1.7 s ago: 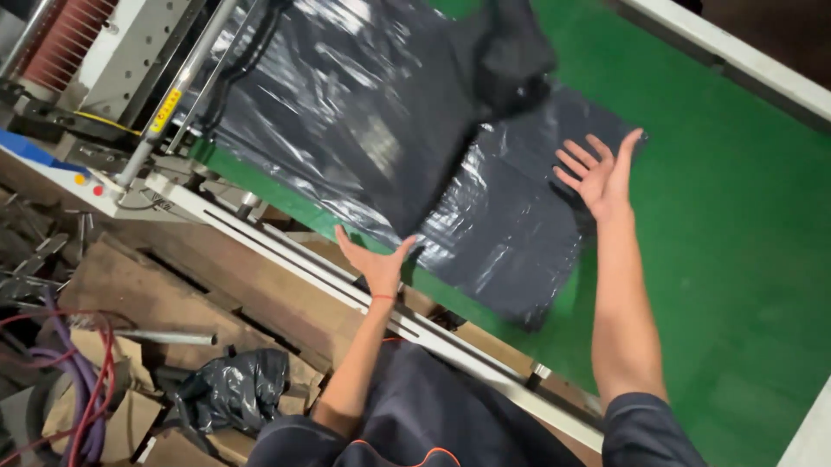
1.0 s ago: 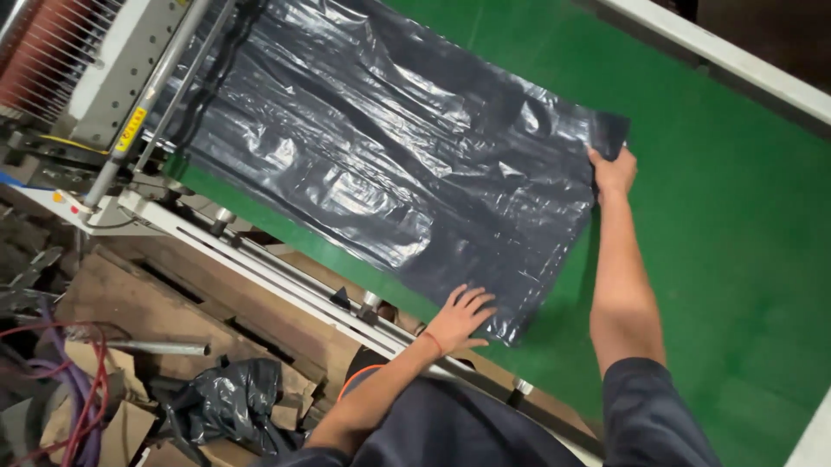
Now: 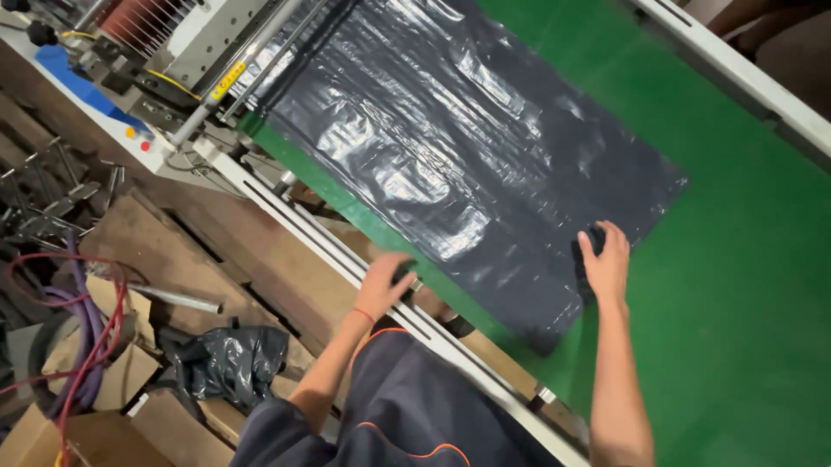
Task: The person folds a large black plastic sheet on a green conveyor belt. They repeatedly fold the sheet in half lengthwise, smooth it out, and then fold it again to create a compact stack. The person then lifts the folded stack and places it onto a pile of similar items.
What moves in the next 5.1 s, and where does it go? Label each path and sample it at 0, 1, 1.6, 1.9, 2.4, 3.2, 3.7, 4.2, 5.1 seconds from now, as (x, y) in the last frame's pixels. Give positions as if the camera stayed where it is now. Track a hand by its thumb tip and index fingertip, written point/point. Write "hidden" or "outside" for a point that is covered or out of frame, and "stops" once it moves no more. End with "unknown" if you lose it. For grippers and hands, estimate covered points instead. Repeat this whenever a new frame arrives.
stack of black plastic sheets: (465, 162) (460, 153) (475, 153) (479, 162) (486, 167) (458, 162) (466, 167) (471, 169) (443, 156)
left hand: (418, 277)/(412, 257) (487, 303)/(484, 291) (509, 304)/(498, 300) (504, 305)/(499, 300) (448, 280)/(445, 276) (526, 301)/(525, 295) (515, 316)/(513, 313) (494, 302)/(494, 300) (478, 296)/(483, 255)
right hand: (582, 233)/(598, 223) (605, 229)/(633, 225) (651, 187)/(676, 194) (657, 195)/(693, 183) (581, 233)/(614, 217) (663, 198)/(665, 201) (652, 210)/(661, 213) (622, 190)/(642, 184) (620, 155)/(627, 167)

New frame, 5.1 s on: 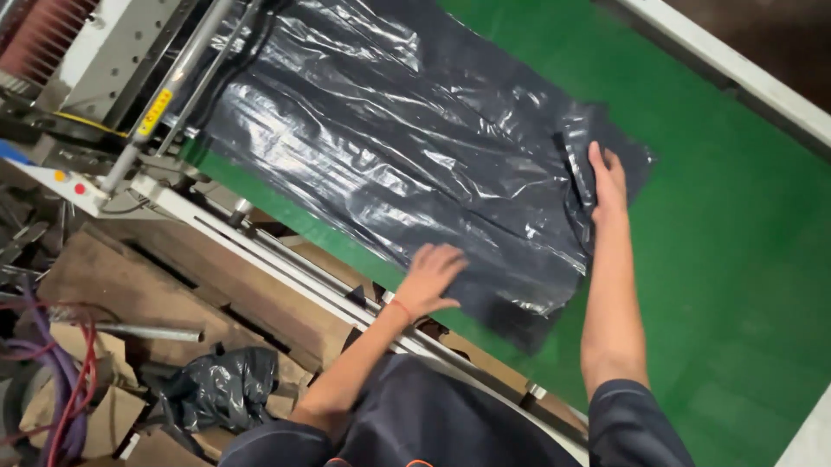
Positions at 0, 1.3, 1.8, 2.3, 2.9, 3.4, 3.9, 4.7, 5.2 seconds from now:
stack of black plastic sheets: (409, 158) (437, 158) (449, 168) (429, 166) (437, 160) (438, 163) (441, 165) (523, 212) (680, 302)
left hand: (463, 305)/(463, 262) (501, 312)/(495, 307) (457, 314)/(455, 307) (491, 308)/(495, 284) (508, 303)/(499, 300) (503, 314)/(497, 311) (468, 313)/(464, 302) (444, 289)/(439, 290) (609, 336)/(588, 332)
right hand: (592, 140)/(601, 149) (611, 190)/(638, 186) (601, 186)/(622, 184) (681, 174)/(647, 172) (639, 160)/(641, 164) (628, 172)/(635, 176) (613, 175)/(628, 181) (615, 341)/(594, 346) (684, 409)/(649, 402)

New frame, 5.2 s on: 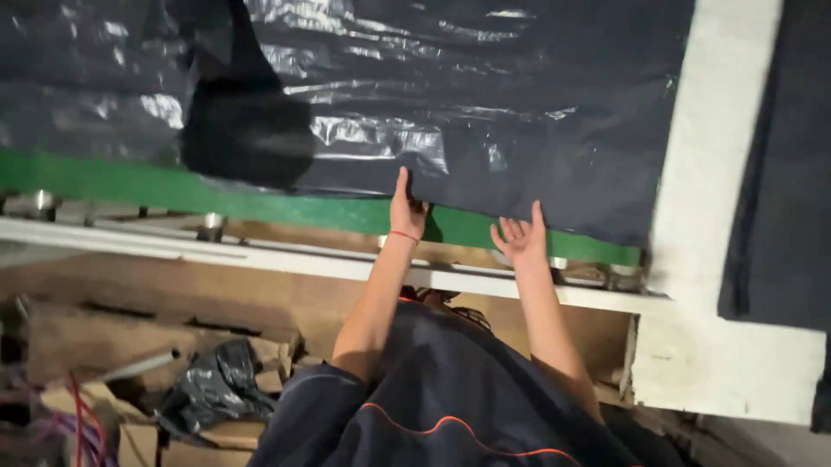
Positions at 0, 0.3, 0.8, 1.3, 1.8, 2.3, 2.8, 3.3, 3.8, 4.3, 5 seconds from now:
stack of black plastic sheets: (435, 91) (551, 100) outside outside outside outside hidden hidden hidden hidden hidden
stack of black plastic sheets: (71, 78) (71, 78) (71, 78) (71, 78) (71, 78) (71, 78) (71, 78) (97, 56) (105, 36) (162, 34) (93, 19)
left hand: (406, 162)/(413, 175) (480, 165)/(476, 167) outside outside (824, 63)/(787, 70) (711, 161)/(703, 151) (302, 229)/(281, 212) (208, 149)/(169, 139) (291, 181)/(289, 156) (331, 187)/(328, 166) (249, 203)/(222, 174)
right hand: (535, 203)/(517, 217) (677, 198)/(635, 190) outside outside (828, 266)/(810, 259) (753, 255)/(740, 246) (472, 130)/(453, 132) outside/(344, 14) outside outside outside

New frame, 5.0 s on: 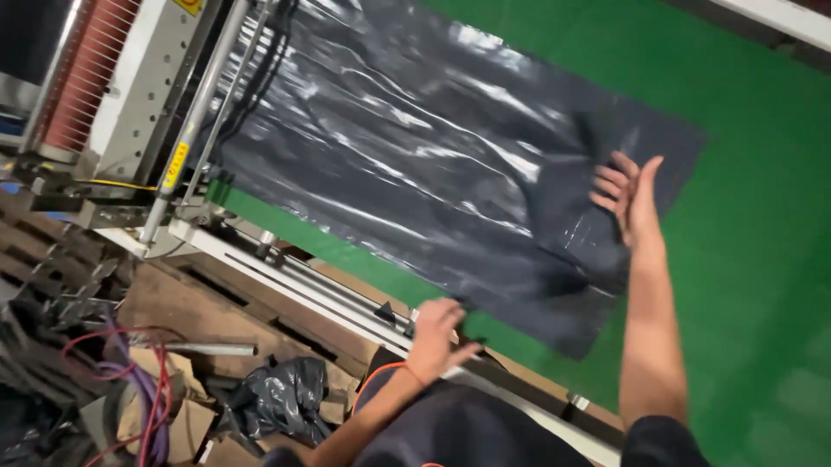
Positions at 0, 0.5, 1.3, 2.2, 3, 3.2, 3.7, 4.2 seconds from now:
stack of black plastic sheets: (441, 162) (431, 165) (455, 171) (437, 165) (434, 164) (440, 166) (444, 171) (451, 169)
left hand: (485, 346)/(469, 308) (506, 313)/(513, 282) (497, 311)/(502, 278) (413, 284)/(407, 277) (481, 281)/(484, 294) (483, 290)/(486, 302) (438, 276)/(447, 283) (423, 288)/(429, 300)
right hand: (663, 159)/(627, 159) (647, 155)/(662, 147) (605, 258)/(648, 241) (639, 212)/(606, 209) (584, 300)/(607, 288) (584, 302)/(604, 289) (593, 291)/(602, 288) (596, 278)/(611, 290)

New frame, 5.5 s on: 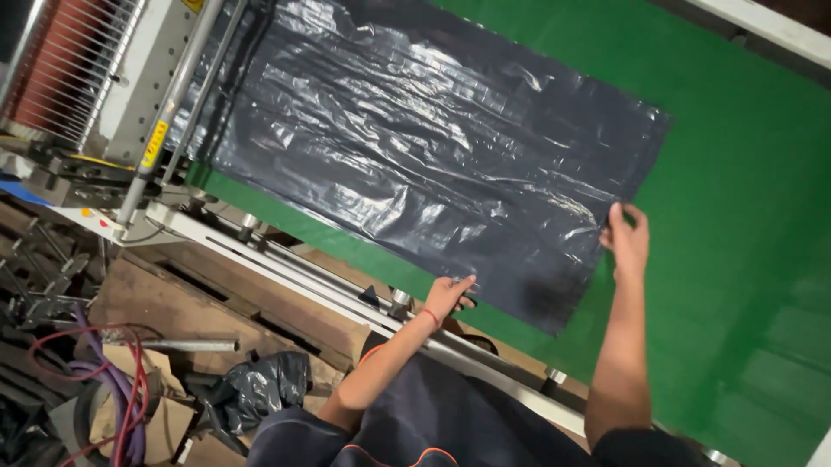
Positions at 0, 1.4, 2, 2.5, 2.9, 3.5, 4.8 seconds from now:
stack of black plastic sheets: (428, 156) (422, 149) (419, 143) (427, 144) (429, 152) (417, 154) (418, 138)
left hand: (478, 276)/(473, 292) (498, 289)/(487, 248) (529, 308)/(522, 294) (533, 306)/(524, 301) (508, 301)/(508, 284) (462, 307)/(454, 273) (502, 298)/(500, 288)
right hand: (611, 206)/(623, 209) (676, 135)/(629, 143) (632, 137)/(648, 134) (619, 173)/(652, 172) (572, 196)/(600, 174) (640, 180)/(608, 176) (636, 131)/(648, 132)

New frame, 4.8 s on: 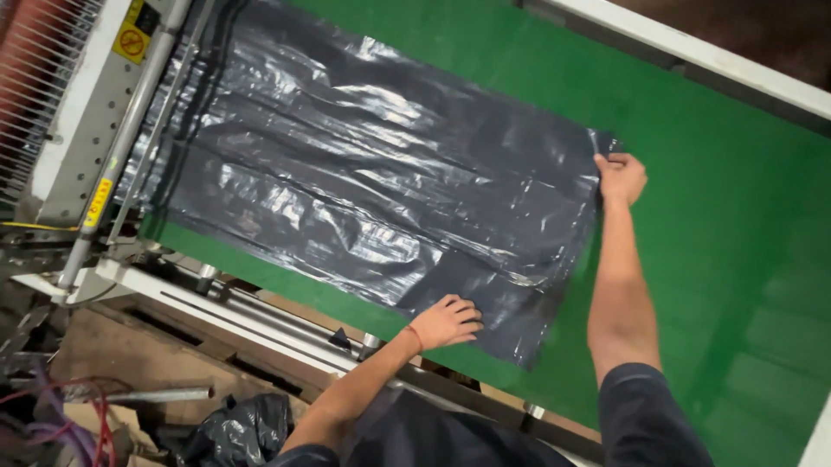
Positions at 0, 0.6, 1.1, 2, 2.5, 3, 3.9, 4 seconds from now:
left hand: (478, 337)/(476, 327) (480, 346)/(481, 331) (468, 333)/(470, 314) (483, 341)/(474, 337) (464, 337)/(461, 317) (410, 343)/(370, 312) (491, 346)/(488, 342) (491, 348)/(488, 342)
right hand: (597, 157)/(608, 157) (515, 183)/(532, 168) (636, 162)/(609, 169) (584, 157)/(597, 158) (533, 187)/(553, 168) (564, 192)/(532, 189) (550, 184)/(573, 163) (557, 181)/(581, 158)

